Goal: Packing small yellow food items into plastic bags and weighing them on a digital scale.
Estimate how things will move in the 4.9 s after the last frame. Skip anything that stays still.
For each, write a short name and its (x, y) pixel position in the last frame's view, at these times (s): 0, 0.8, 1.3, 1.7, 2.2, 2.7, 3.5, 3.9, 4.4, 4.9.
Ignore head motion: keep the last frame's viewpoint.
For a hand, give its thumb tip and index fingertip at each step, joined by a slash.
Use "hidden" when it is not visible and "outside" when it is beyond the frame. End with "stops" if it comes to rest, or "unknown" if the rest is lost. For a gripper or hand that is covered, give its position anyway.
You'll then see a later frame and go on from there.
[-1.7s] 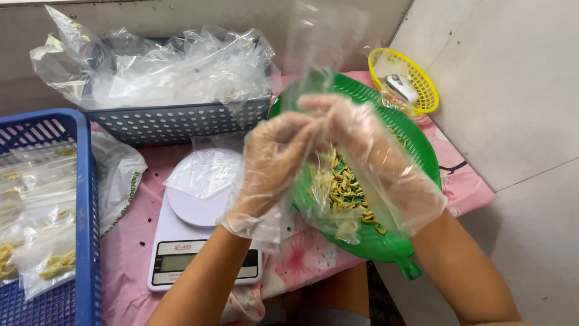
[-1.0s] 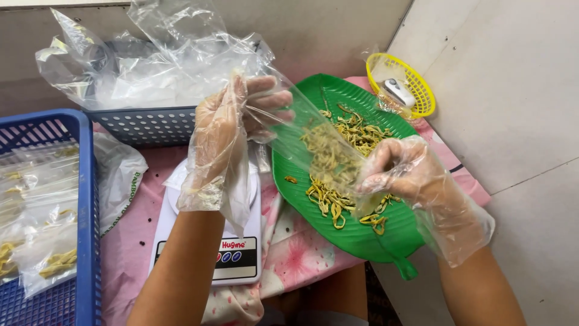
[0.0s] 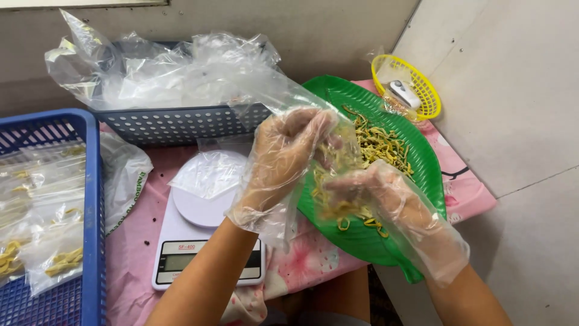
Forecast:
clear plastic bag with yellow food strips: (335, 168) (348, 193) (356, 149) (375, 141) (354, 157) (351, 165) (350, 171) (350, 171) (329, 165) (332, 165)
left hand: (332, 115)/(334, 122) (322, 172)/(313, 191) (327, 214)/(314, 250) (298, 238)/(306, 263) (329, 150)/(319, 125) (344, 183)/(334, 205) (337, 173)/(323, 202) (330, 164)/(325, 188) (307, 121)/(315, 137) (306, 127)/(311, 141)
right hand: (352, 192)/(330, 196) (400, 189)/(344, 168) (394, 136)/(404, 158) (416, 103)/(381, 111) (378, 135)/(341, 133) (376, 142)/(334, 150) (364, 158)/(353, 159) (376, 150)/(347, 130) (335, 138)/(344, 137) (345, 115)/(339, 137)

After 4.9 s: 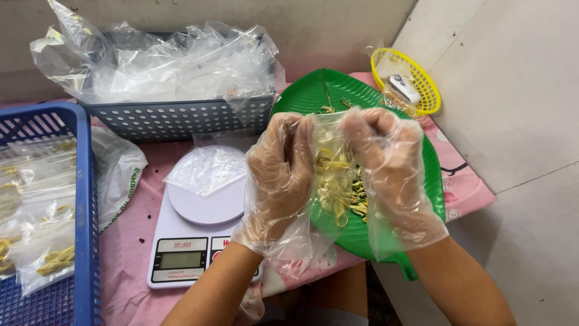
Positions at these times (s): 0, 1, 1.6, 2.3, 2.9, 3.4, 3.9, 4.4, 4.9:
clear plastic bag with yellow food strips: (331, 163) (327, 154) (329, 152) (330, 149) (340, 161) (340, 163) (338, 164) (333, 169) (327, 171)
left hand: (305, 124)/(310, 139) (302, 128)/(305, 136) (330, 180)/(308, 148) (332, 181)/(315, 147) (328, 169)/(316, 159) (324, 166)/(298, 150) (320, 155)/(305, 155) (313, 150)/(307, 151) (315, 155)/(325, 150)
right hand: (345, 112)/(339, 134) (338, 149)/(343, 156) (346, 149)/(351, 151) (345, 146)/(358, 139) (335, 174)/(338, 171) (334, 178)/(345, 175) (333, 174)/(341, 168) (329, 177)/(336, 164) (322, 182)/(326, 167)

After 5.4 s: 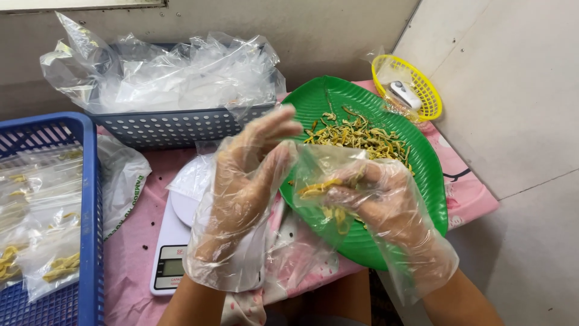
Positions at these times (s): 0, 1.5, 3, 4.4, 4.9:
clear plastic bag with yellow food strips: (324, 184) (339, 172) (329, 153) (325, 193) (326, 205)
left hand: (294, 149)/(291, 115) (333, 182)/(332, 171) (317, 156)/(313, 153) (309, 143)/(317, 109) (309, 144)/(319, 115)
right hand: (326, 196)/(330, 187) (371, 144)/(343, 151) (321, 160)/(316, 158) (341, 231)/(325, 229) (356, 244)/(337, 245)

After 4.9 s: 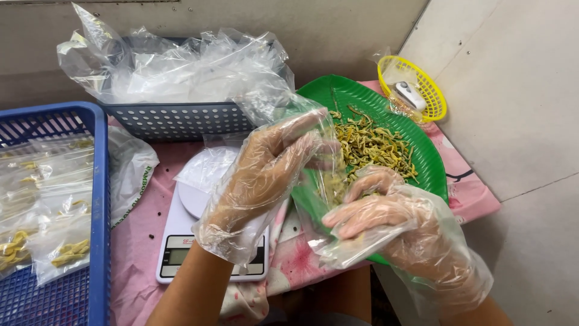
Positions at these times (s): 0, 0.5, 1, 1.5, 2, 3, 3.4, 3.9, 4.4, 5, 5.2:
clear plastic bag with yellow food strips: (330, 199) (327, 194) (331, 192) (326, 199) (333, 194) (337, 181) (337, 181) (334, 179) (342, 160) stops
left hand: (315, 139)/(325, 112) (311, 126)/(327, 107) (301, 128)/(321, 113) (324, 164)/(326, 168) (307, 153)/(320, 145) (333, 171)/(327, 132) (345, 169)/(346, 129) (332, 152)/(326, 113) (326, 164)/(327, 137) (325, 171)/(311, 109) (339, 173)/(323, 117)
right hand: (360, 236)/(341, 238) (343, 213)/(335, 210) (343, 198)/(342, 200) (340, 227)/(338, 224) (353, 196)/(356, 196) (346, 183)/(351, 161) (336, 195)/(329, 195) (336, 195)/(333, 196) (342, 175)/(347, 169) (346, 157)/(330, 154) (347, 166)/(338, 160)

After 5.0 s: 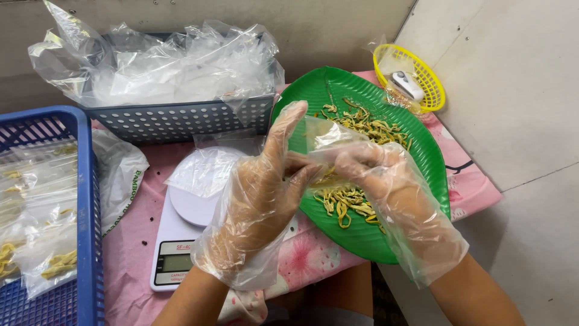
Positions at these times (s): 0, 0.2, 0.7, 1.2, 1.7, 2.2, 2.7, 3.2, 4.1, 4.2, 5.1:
clear plastic bag with yellow food strips: (333, 158) (335, 159) (343, 189) (326, 197) (336, 183) (343, 171) (335, 167) (343, 170) (338, 171) (339, 175) (340, 188)
left hand: (316, 171)/(298, 107) (330, 174)/(310, 117) (308, 202)/(335, 149) (341, 165)/(352, 146) (311, 177)/(337, 160) (322, 177)/(334, 172) (338, 184)/(310, 189) (323, 172)/(313, 186) (318, 165)/(307, 179) (321, 168)/(308, 183) (328, 176)/(324, 155)
right hand: (338, 156)/(322, 152) (339, 166)/(330, 159) (355, 183)/(329, 189) (335, 191)/(334, 203) (354, 172)/(338, 173) (361, 146)/(342, 134) (350, 143)/(329, 137) (367, 146)/(361, 122) (362, 174)/(372, 161) (368, 167)/(383, 144) (355, 161)/(367, 164)

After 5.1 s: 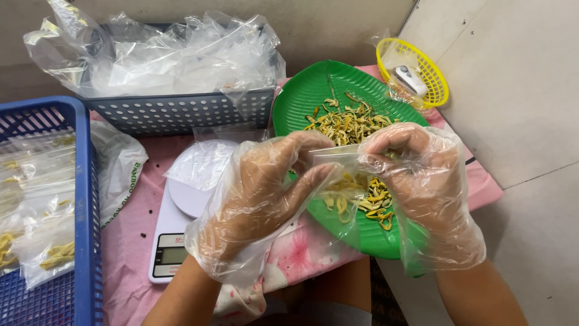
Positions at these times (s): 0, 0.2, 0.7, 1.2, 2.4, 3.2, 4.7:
clear plastic bag with yellow food strips: (342, 181) (339, 184) (335, 183) (335, 185) (329, 191) (333, 195) (328, 191)
left hand: (330, 169)/(327, 148) (326, 157)/(331, 156) (323, 154)/(325, 156) (324, 141)/(327, 142) (318, 162)/(349, 146) (280, 124)/(295, 134) (317, 132)/(330, 128)
right hand: (358, 154)/(370, 157) (356, 156)/(367, 157) (350, 161)/(354, 127) (330, 171)/(319, 167) (349, 196)/(344, 203) (342, 217)/(332, 218) (318, 181)/(319, 145)

